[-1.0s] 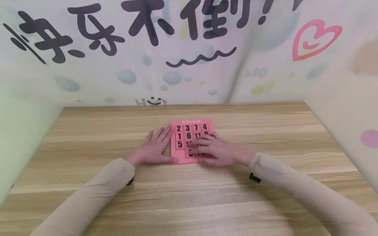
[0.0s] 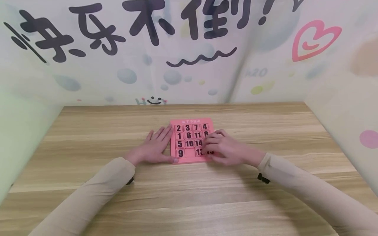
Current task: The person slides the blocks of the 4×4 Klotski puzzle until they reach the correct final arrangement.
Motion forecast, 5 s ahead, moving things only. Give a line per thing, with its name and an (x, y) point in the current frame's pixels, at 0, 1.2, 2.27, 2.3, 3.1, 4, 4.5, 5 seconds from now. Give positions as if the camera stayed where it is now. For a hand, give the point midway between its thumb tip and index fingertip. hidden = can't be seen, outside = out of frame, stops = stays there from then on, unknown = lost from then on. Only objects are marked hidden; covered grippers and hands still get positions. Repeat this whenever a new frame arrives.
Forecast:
pink number 13 tile: (200, 152) (190, 153) stops
pink number 14 tile: (198, 144) (199, 144) (200, 152) stops
pink number 11 tile: (198, 135) (198, 135) (197, 135) (197, 136) (199, 139) (199, 143) stops
pink number 7 tile: (196, 127) (196, 127) (196, 127) (196, 127) (196, 127) (197, 135) stops
pink number 3 tile: (187, 128) (187, 128) (187, 128) (187, 128) (187, 128) (187, 128) (189, 127) (196, 127)
right hand: (204, 155) (201, 152) (199, 143) (199, 143) (198, 144) (195, 136) (188, 136) (193, 134)

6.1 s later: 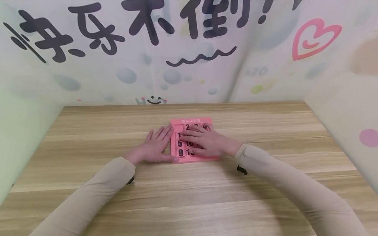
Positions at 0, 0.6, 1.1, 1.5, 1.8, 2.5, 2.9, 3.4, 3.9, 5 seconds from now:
pink number 5 tile: (180, 144) (180, 144) (180, 142) (179, 135) stops
pink number 9 tile: (181, 153) (181, 153) (181, 153) (181, 153) (181, 151) (180, 144) stops
pink number 13 tile: (190, 153) (190, 153) (190, 153) (190, 153) (190, 153) (190, 152) (184, 152) (181, 152) stops
pink number 14 tile: (200, 151) (200, 151) (200, 151) (200, 151) (200, 151) (200, 151) (198, 151) (196, 152) (193, 152) (190, 152)

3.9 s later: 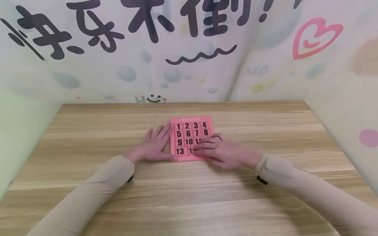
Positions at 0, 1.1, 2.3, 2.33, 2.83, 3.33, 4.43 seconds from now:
pink number 3 tile: (196, 125) (196, 125) (196, 127) (196, 128) (197, 133) (197, 133) (195, 125)
right hand: (200, 156) (198, 148) (195, 133) (195, 133) (192, 133) (188, 134) (198, 133)

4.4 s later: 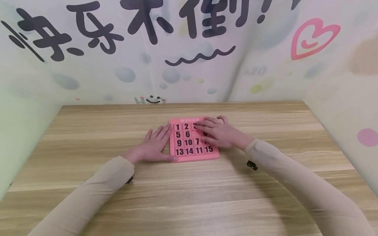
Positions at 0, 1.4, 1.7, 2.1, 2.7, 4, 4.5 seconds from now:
pink number 7 tile: (197, 142) (197, 141) (196, 140) (197, 140) (196, 134) stops
pink number 15 tile: (209, 149) (209, 149) (209, 149) (209, 149) (209, 149) (209, 149) (199, 151)
right hand: (197, 133) (199, 148) (200, 150) (201, 148) (201, 149) (215, 153) (208, 156)

